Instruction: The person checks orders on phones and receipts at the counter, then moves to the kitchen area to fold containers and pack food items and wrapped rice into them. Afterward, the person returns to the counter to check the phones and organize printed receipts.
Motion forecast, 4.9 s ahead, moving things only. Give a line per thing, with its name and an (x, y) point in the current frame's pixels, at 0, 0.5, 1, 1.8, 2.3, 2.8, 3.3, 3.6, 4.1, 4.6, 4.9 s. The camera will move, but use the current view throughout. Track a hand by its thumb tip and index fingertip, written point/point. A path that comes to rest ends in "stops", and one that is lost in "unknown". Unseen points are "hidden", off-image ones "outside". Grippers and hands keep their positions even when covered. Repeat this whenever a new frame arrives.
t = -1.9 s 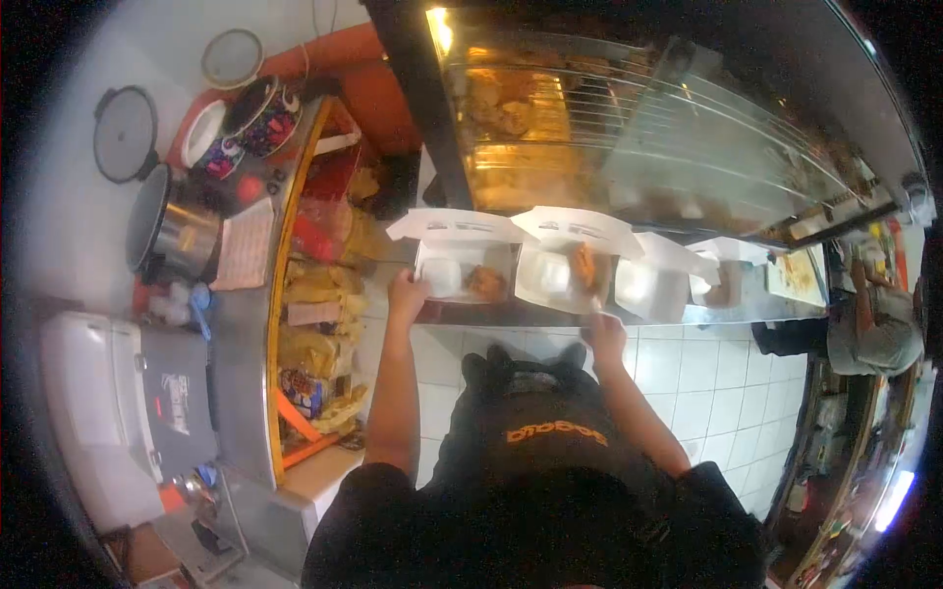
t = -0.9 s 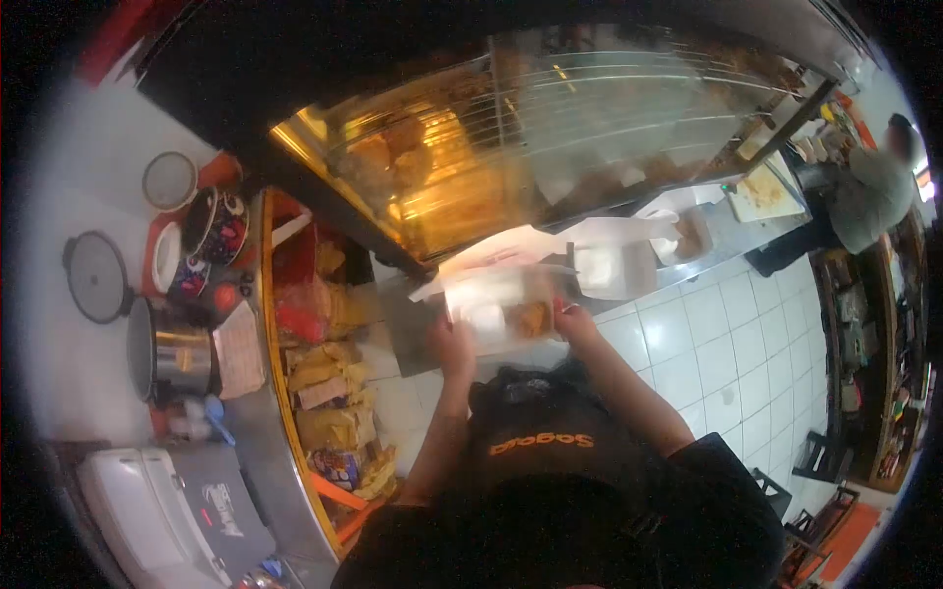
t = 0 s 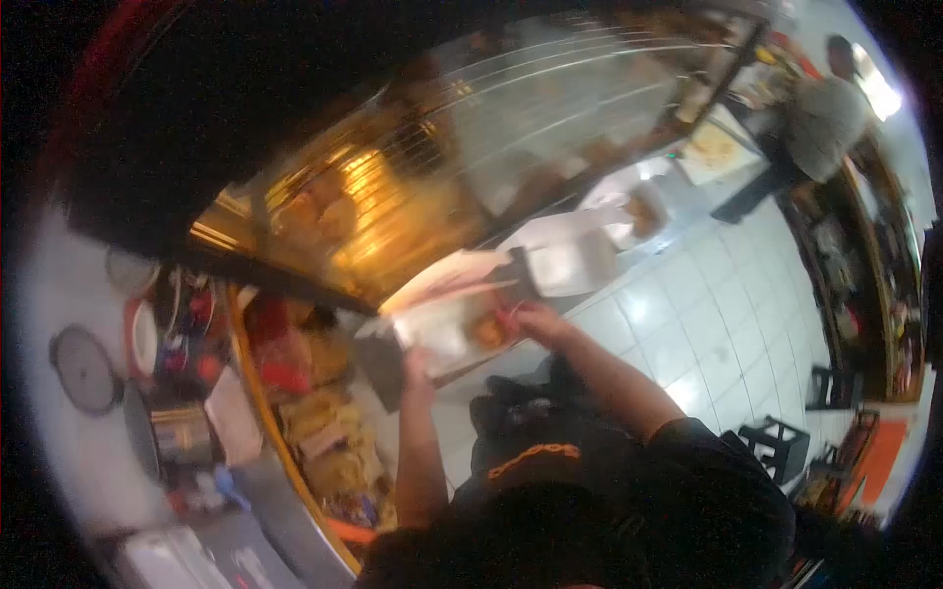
white takeaway box with rice and chicken: (457, 321) (549, 354) (739, 186) (710, 125) stops
printed order receipt: hidden outside outside outside (787, 2) (807, 62) (722, 114) (721, 101) hidden hidden hidden
left hand: (420, 349)/(426, 339) (510, 371)/(517, 365) (765, 175)/(755, 178) (752, 111)/(750, 108) (796, 19)/outside (806, 75)/(810, 64) (717, 111)/(718, 102) (726, 110)/(724, 98) (727, 233)/(731, 227) (566, 532)/(568, 542) (457, 570)/(450, 578)
right hand: (513, 318)/(503, 316) (635, 349)/(616, 333) (771, 207)/(759, 200) (764, 158)/(763, 153) (764, 167)/(762, 156) (778, 182)/(776, 173) (786, 197)/(784, 189) (781, 182)/(776, 172) (729, 219)/(708, 195) (540, 549)/(516, 545) (426, 562)/(406, 556)

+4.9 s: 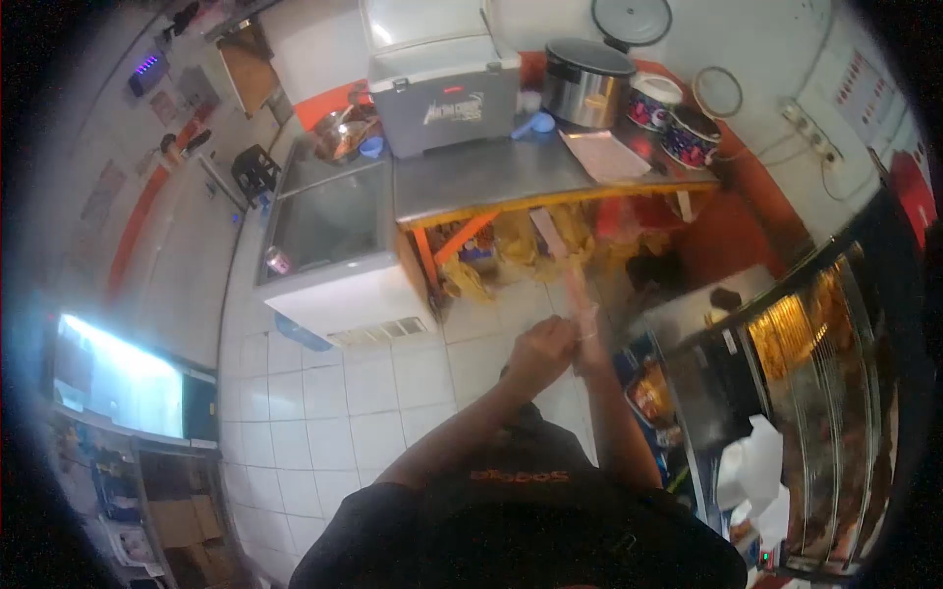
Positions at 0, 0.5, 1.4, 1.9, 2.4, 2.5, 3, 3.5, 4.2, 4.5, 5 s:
green and orange snack box: hidden outside outside outside (575, 45) (598, 74) (697, 443) (703, 447) (711, 389) (710, 402) (808, 417)
sliding glass door of food warmer: (810, 361) (810, 361) (810, 361) (810, 361) (810, 361) (810, 361) (822, 346) (824, 393) (829, 467) (832, 491) (814, 500)
left hand: (569, 342)/(566, 331) (497, 159)/(494, 157) outside outside unknown
right hand: (572, 311)/(569, 291) (517, 128)/(531, 121) (612, 278)/(620, 290) (629, 282)/(636, 300) unknown

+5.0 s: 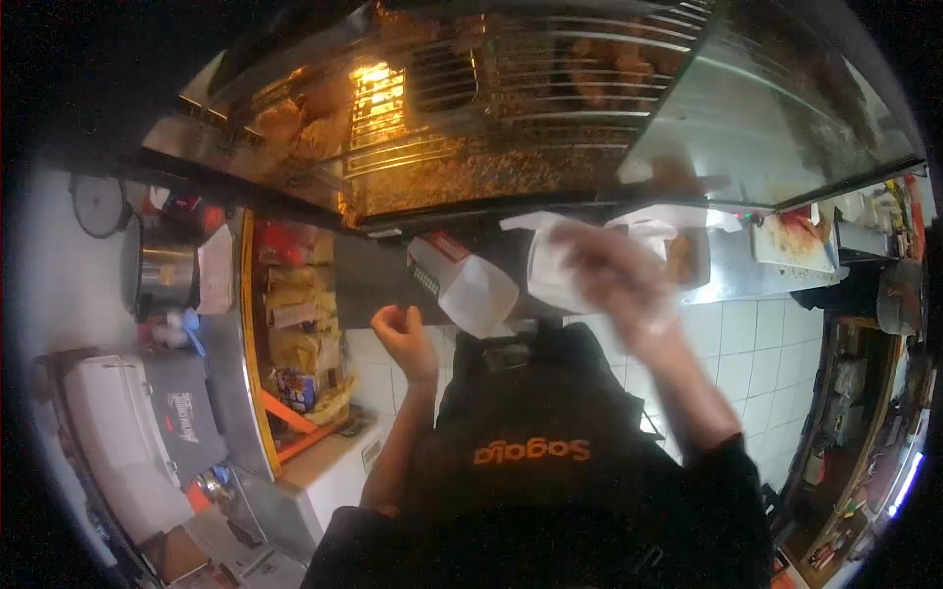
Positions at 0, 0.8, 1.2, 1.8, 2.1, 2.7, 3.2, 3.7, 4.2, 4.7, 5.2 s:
green and orange snack box: (461, 283) (420, 293) (401, 291) (383, 292) (405, 275) (430, 209) (448, 197) (404, 228) (405, 231) (438, 196) (395, 189)
fried chicken piece: hidden hidden hidden hidden hidden hidden (613, 30) (495, 223) (489, 232) (512, 201) hidden
fried chicken piece: hidden hidden hidden hidden hidden hidden hidden hidden hidden outside (456, 192)
left hand: (421, 306)/(400, 298) (451, 291)/(446, 287) (438, 292)/(435, 279) (432, 291)/(447, 266) (444, 276)/(458, 248) (445, 210)/(461, 187) (478, 202)/(485, 189) (452, 237)/(451, 208) (448, 244)/(450, 211) (469, 207)/(468, 178) (437, 203)/(448, 174)
right hand: (571, 278)/(561, 242) outside outside outside outside (671, 14)/outside (581, 93)/(591, 28) (480, 1)/outside outside outside (443, 242)/(438, 187)

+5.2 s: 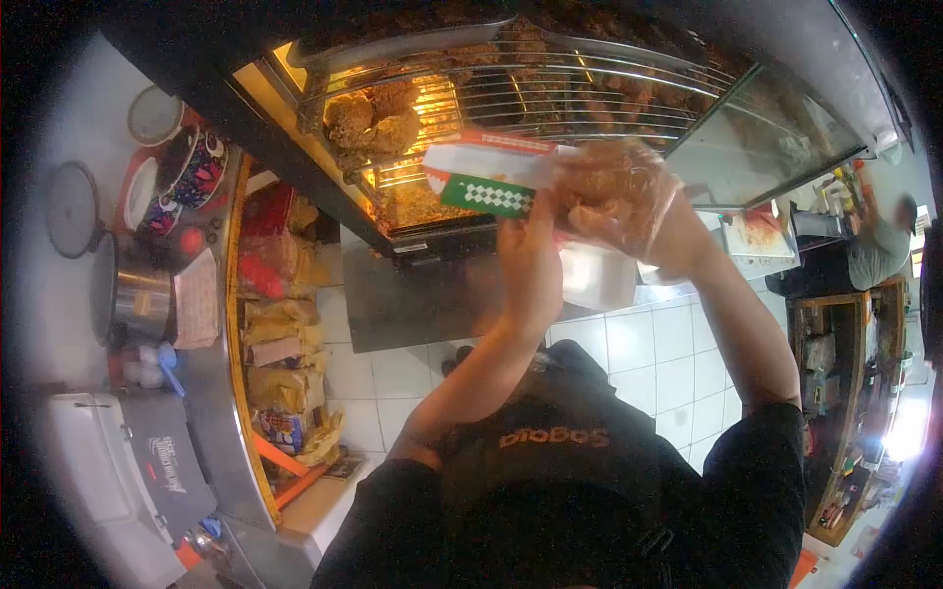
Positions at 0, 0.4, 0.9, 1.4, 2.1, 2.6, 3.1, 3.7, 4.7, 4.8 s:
green and orange snack box: (523, 177) (535, 194) (525, 196) (542, 182) (521, 212) (523, 226) (527, 227) (531, 208) (472, 266) (474, 270)
fried chicken piece: (589, 180) (584, 206) (575, 211) (589, 198) hidden hidden hidden hidden hidden hidden
fried chicken piece: hidden hidden hidden (642, 29) (588, 217) (584, 236) (590, 239) (588, 222) (532, 260) (532, 264)
left hand: (546, 194)/(539, 174) (538, 205)/(527, 187) (528, 210)/(520, 191) (552, 198)/(536, 173) (519, 230)/(505, 203) (515, 247)/(506, 225) (526, 245)/(515, 222) (530, 226)/(519, 205) (469, 291)/(458, 271) (478, 296)/(469, 278)
right hand: (578, 219)/(568, 177) (585, 33)/(576, 5) outside (654, 46)/(651, 26) (654, 99)/(642, 60) (610, 1)/outside outside (660, 59)/(642, 33) (556, 264)/(557, 217) (553, 282)/(540, 240)

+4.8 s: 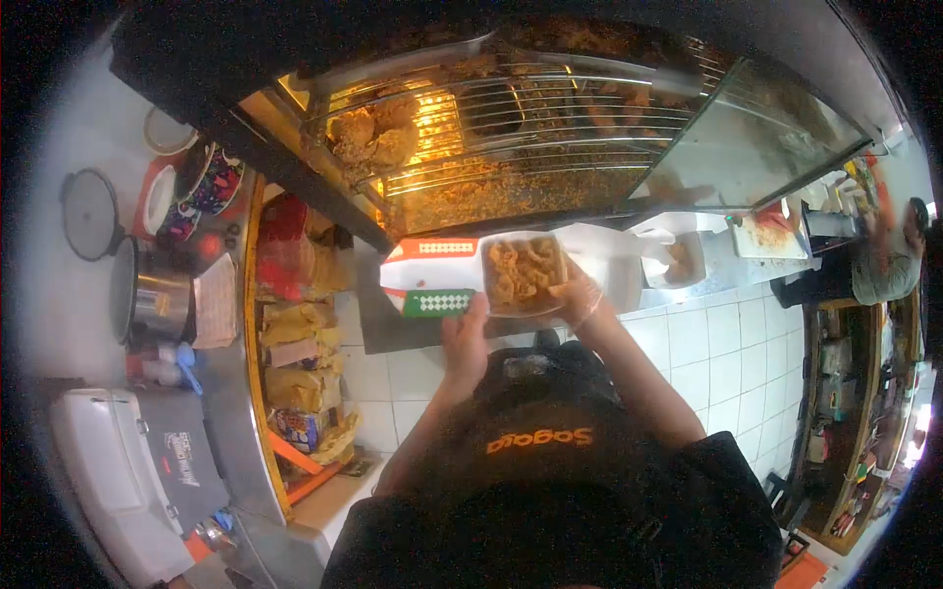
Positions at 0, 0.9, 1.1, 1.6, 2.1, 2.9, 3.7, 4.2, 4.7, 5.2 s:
green and orange snack box: (476, 275) (799, 242) (780, 220) (774, 194) (785, 193) stops
sliding glass door of food warmer: (748, 140) (748, 140) (748, 140) (748, 140) (748, 140) (720, 129) hidden hidden hidden hidden
left hand: (478, 300)/(471, 283) (727, 313)/(730, 298) (735, 301)/(736, 290) (747, 287)/(745, 280) (764, 257)/(768, 242) (687, 191)/(711, 165) (838, 389)/(841, 384) (865, 406)/(863, 407) (868, 372)/(866, 372) (865, 310)/(864, 310)
right hand: (549, 286)/(539, 246) (825, 257)/(814, 251) (811, 216)/(804, 213) (804, 201)/(797, 207) (819, 232)/(813, 234) (753, 401)/(746, 404) (852, 408)/(846, 392) (869, 422)/(863, 410) (880, 385)/(872, 376) (885, 319)/(873, 318)

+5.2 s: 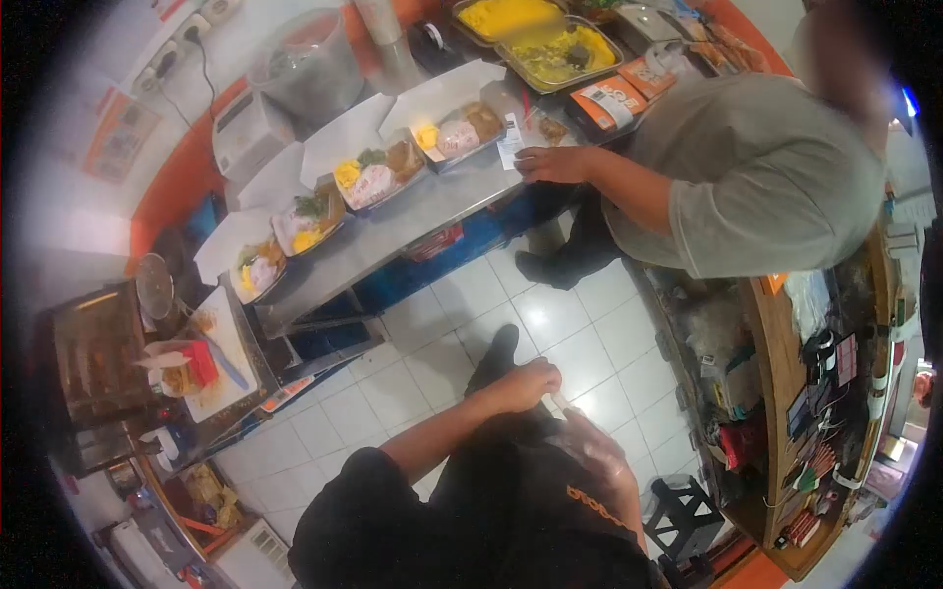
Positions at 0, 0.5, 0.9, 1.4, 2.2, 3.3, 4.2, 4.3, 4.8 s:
left hand: (555, 388)/(552, 387) (567, 350)/(565, 350) (621, 385)/(625, 376) (674, 378)/(675, 380) (692, 369)/(684, 363) (727, 412)/(725, 412) (715, 429)/(712, 428) (726, 424)/(724, 424) (716, 423)/(714, 422)
right hand: (595, 442)/(572, 417) (646, 387)/(632, 369) (628, 399)/(622, 395) (716, 475)/(713, 467) (788, 435)/(798, 432) (801, 440)/(807, 435) (811, 412)/(813, 406) (811, 411)/(813, 405) (823, 425)/(826, 422)

